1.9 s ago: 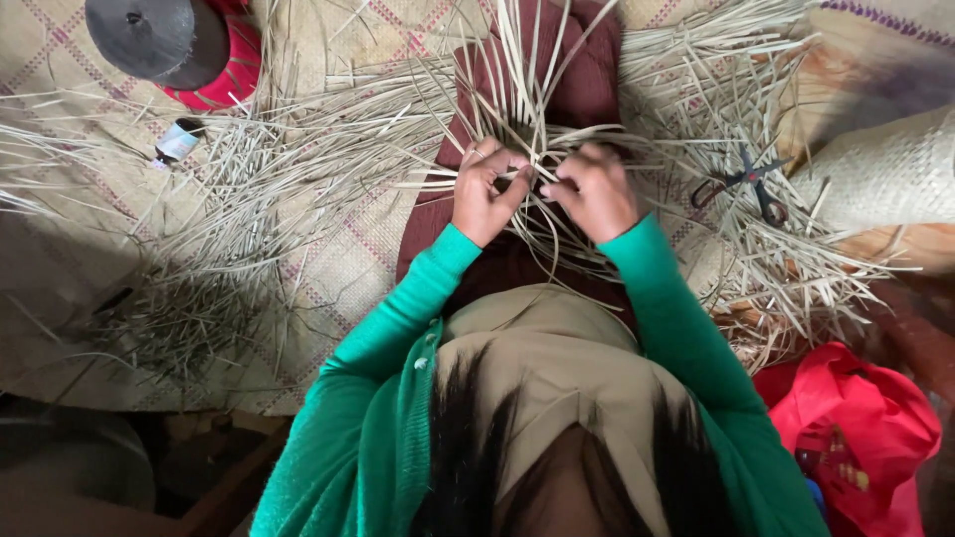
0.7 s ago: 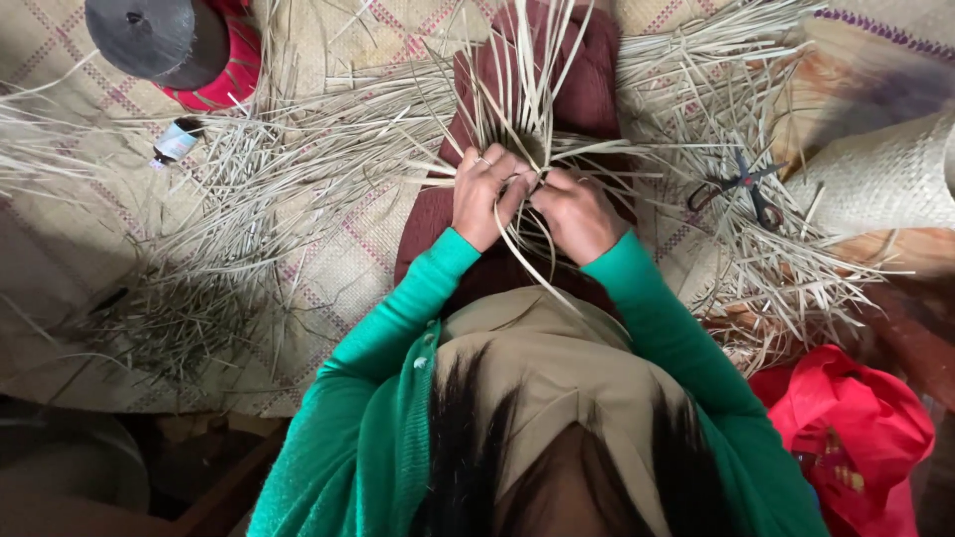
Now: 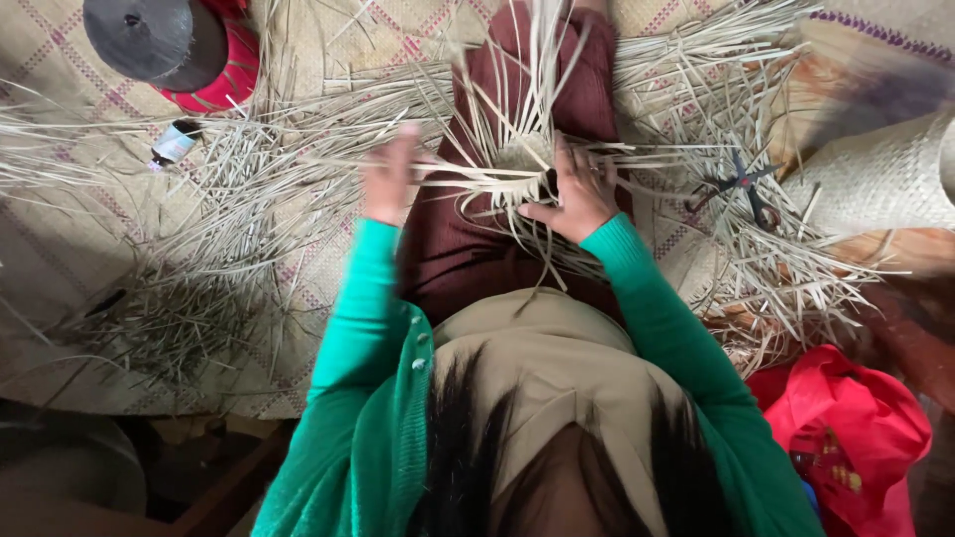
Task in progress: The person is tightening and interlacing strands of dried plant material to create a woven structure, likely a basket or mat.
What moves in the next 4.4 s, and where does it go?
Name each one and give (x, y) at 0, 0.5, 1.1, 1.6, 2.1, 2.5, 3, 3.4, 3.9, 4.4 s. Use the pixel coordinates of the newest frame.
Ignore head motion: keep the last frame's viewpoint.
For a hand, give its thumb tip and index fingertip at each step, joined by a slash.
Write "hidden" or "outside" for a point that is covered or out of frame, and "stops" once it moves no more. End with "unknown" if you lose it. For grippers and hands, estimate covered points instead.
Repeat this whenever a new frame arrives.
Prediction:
partly woven straw basket: (522, 170) (503, 184) (495, 189) (487, 192) (487, 192) (492, 191) (486, 190) (478, 180) (518, 145) (513, 184)
left hand: (407, 132)/(426, 148) (471, 174)/(463, 165) (504, 178)/(487, 173) (471, 174)/(464, 188) (483, 179)/(479, 185) (477, 190)/(474, 185) (451, 183)/(455, 184) (427, 159)/(438, 170) (480, 125)/(467, 143) (504, 166)/(492, 160)
right hand: (523, 211)/(559, 134) (494, 216)/(518, 139) (495, 224)/(514, 151) (493, 221)/(514, 156) (499, 232)/(509, 160) (507, 235)/(530, 139) (495, 245)/(513, 127) (518, 236)/(518, 158) (574, 198)/(572, 135) (561, 243)/(559, 173)

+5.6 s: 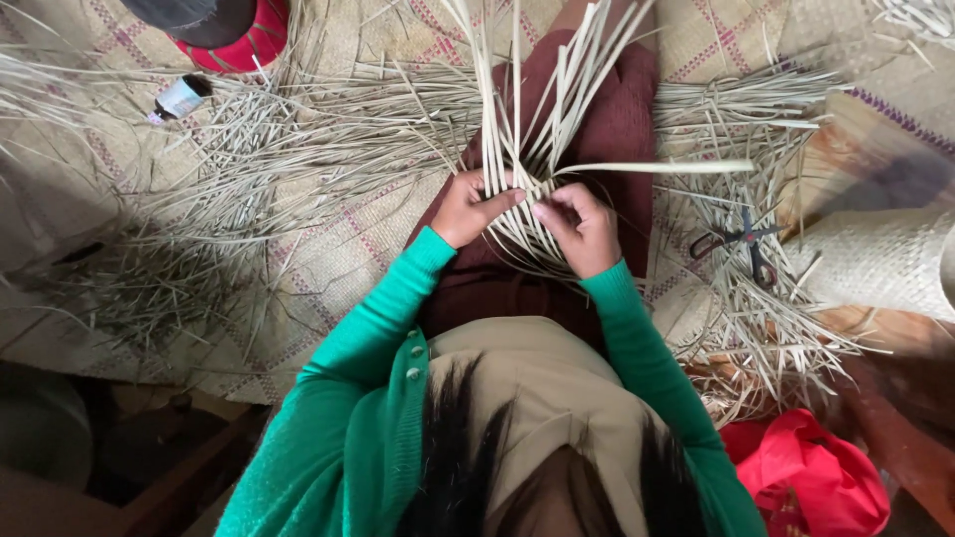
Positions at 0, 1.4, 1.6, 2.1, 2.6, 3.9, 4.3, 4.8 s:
left hand: (521, 198)/(523, 188) (492, 232)/(500, 222) (491, 232)/(499, 218) (500, 221)/(507, 211) (524, 216)/(521, 220) (529, 226)/(532, 229) (532, 224)/(530, 213) (512, 195)/(523, 197)
right hand: (535, 211)/(549, 204) (545, 203)/(547, 206) (545, 202)/(545, 206) (546, 203)/(547, 207) (542, 207)/(543, 209) (535, 196)/(525, 198) (537, 199)/(539, 196) (537, 205)/(543, 204)

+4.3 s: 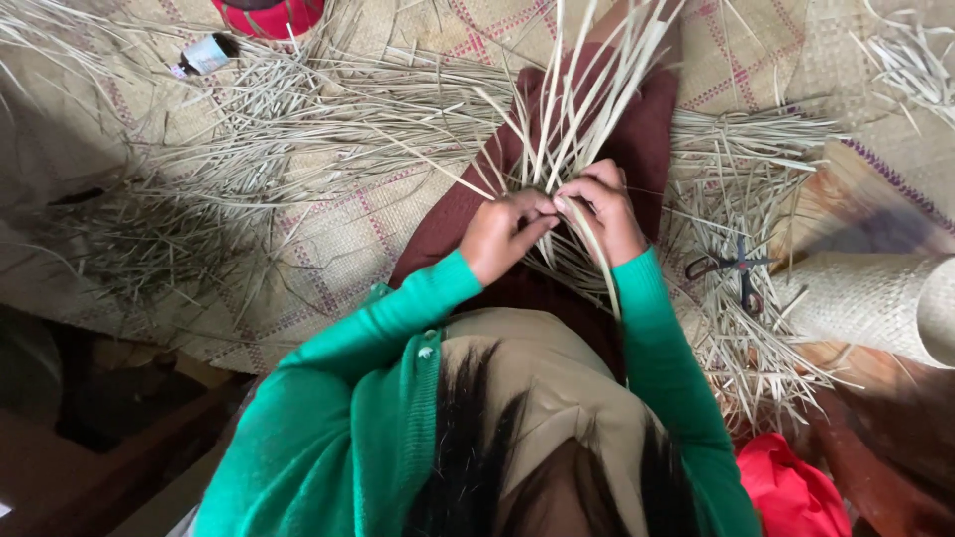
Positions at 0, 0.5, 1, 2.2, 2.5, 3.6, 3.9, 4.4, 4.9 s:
left hand: (554, 224)/(553, 213) (538, 193)/(548, 196) (493, 199)/(496, 220) (551, 216)/(543, 202) (543, 209)/(543, 213) (555, 208)/(539, 215) (564, 207)/(548, 210) (563, 209)/(546, 216) (558, 214)/(542, 219)

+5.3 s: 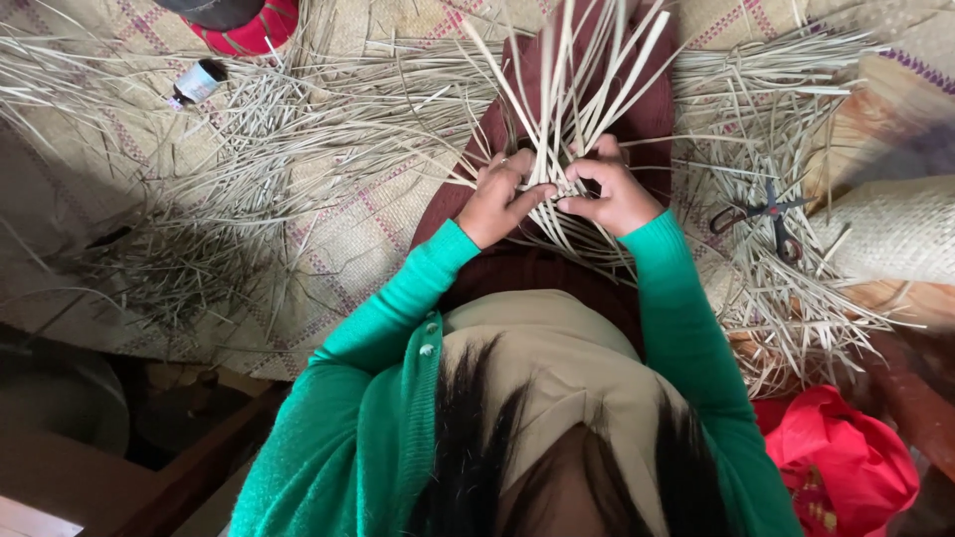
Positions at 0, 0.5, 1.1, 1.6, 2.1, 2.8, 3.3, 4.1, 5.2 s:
partly woven straw basket: (555, 194) (554, 191) (552, 191) (552, 190) (543, 192) (532, 189) (533, 193) (550, 194) (551, 198)
left hand: (554, 191)/(531, 186) (559, 188)/(536, 144) (555, 190)/(528, 147) (537, 191)/(512, 165) (518, 190)/(519, 189) (519, 189)/(525, 189) (518, 188)/(523, 188) (536, 189)/(535, 195) (540, 193)/(536, 200)
right hand: (559, 208)/(570, 186) (551, 217)/(558, 197) (552, 216)/(558, 199) (549, 217)/(565, 202) (551, 190)/(573, 152) (531, 174)/(539, 173) (532, 213)/(529, 217) (549, 215)/(556, 205) (560, 175)/(564, 179)

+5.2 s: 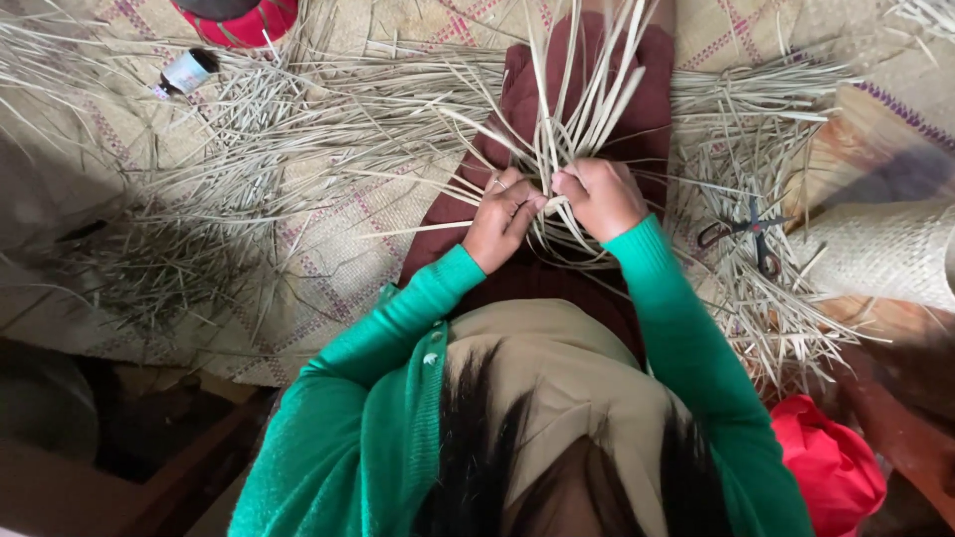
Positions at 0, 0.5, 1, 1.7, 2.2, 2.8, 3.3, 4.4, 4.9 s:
left hand: (544, 200)/(539, 206) (546, 201)/(541, 206) (546, 203)/(537, 207) (550, 203)/(541, 203) (558, 210)/(542, 210) (559, 211)/(541, 211) (545, 198)/(542, 204) (552, 205)/(547, 209) (553, 206)/(553, 202)
right hand: (562, 182)/(565, 186) (554, 175)/(554, 170) (553, 227)/(553, 220) (561, 218)/(559, 215) (578, 176)/(578, 172) (558, 187)/(557, 185) (541, 225)/(551, 222) (565, 198)/(554, 191) (570, 188)/(565, 185)

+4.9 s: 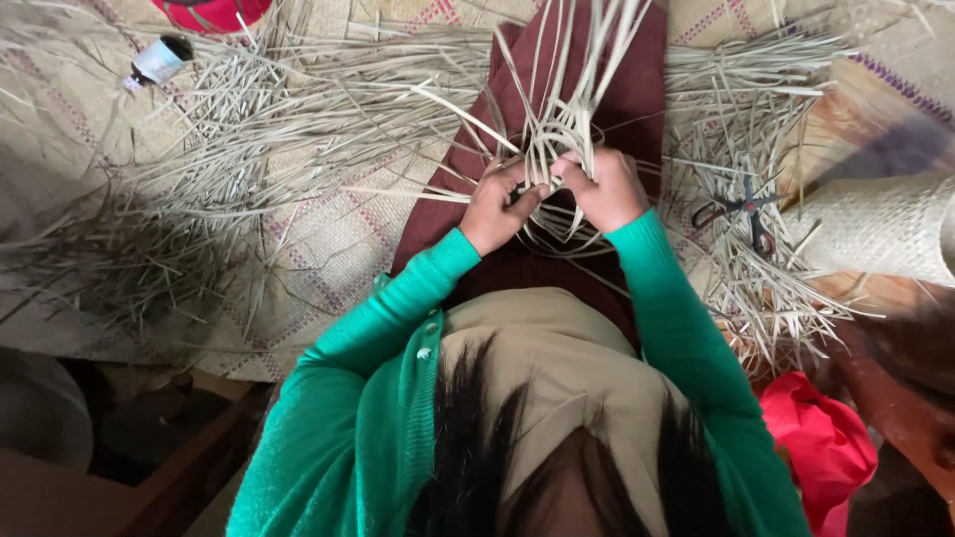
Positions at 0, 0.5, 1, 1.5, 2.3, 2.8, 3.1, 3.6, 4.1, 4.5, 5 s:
left hand: (547, 191)/(547, 186) (549, 191)/(547, 190) (550, 188)/(546, 190) (547, 185)/(545, 192) (551, 193)/(537, 188) (545, 180)/(542, 183) (534, 156)/(534, 165) (514, 122)/(484, 109) (506, 159)/(524, 143) (521, 185)/(516, 184) (512, 189)/(511, 194)
right hand: (564, 172)/(558, 169) (553, 172)/(552, 166) (550, 169)/(548, 163) (559, 179)/(562, 179) (733, 148)/(828, 132) (553, 187)/(554, 179) (536, 192)/(543, 182) (535, 196)/(526, 189) (541, 193)/(526, 177) (536, 190)/(529, 179) (536, 216)/(532, 179)

